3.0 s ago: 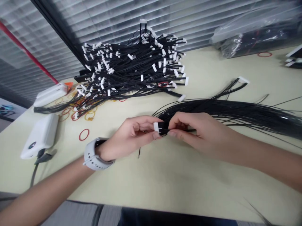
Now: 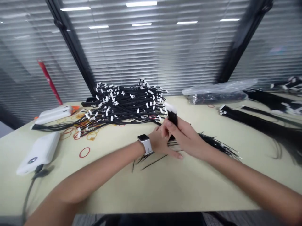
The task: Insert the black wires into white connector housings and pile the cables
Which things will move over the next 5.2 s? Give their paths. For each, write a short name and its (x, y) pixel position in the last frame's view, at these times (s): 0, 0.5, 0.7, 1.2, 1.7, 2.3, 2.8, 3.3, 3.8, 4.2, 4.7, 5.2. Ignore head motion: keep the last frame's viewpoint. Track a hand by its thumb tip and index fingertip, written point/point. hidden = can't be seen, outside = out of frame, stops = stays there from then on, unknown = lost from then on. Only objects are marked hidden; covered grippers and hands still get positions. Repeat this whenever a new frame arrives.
flat black wire harness with white connector: (172, 117) (207, 113) (215, 113) (229, 111) (225, 112) stops
black sleeved cable with white connectors: hidden hidden hidden hidden hidden hidden (146, 106) (161, 95) (160, 108) (160, 109) (165, 107) (165, 106)

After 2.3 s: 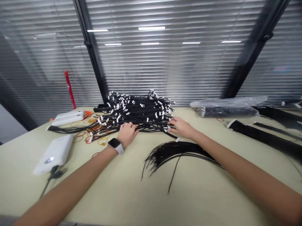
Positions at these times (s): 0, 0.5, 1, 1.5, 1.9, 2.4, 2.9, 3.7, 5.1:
black sleeved cable with white connectors: hidden (163, 115) (177, 106) (173, 118) (173, 119) (177, 117) (179, 116) (176, 132) (176, 132)
left hand: (138, 131)/(136, 128) (137, 127)/(136, 116) (128, 114)/(130, 113) (131, 110)/(128, 110) (137, 108)/(133, 107) (132, 113)/(130, 113) (134, 110)/(132, 113) unknown
right hand: (169, 126)/(169, 122) (175, 110)/(171, 114) (197, 103)/(193, 107) (179, 124)/(178, 128) (180, 124)/(180, 127) (189, 121)/(187, 123) (186, 122)/(187, 124) (137, 171)/(130, 151) (117, 162)/(112, 147)

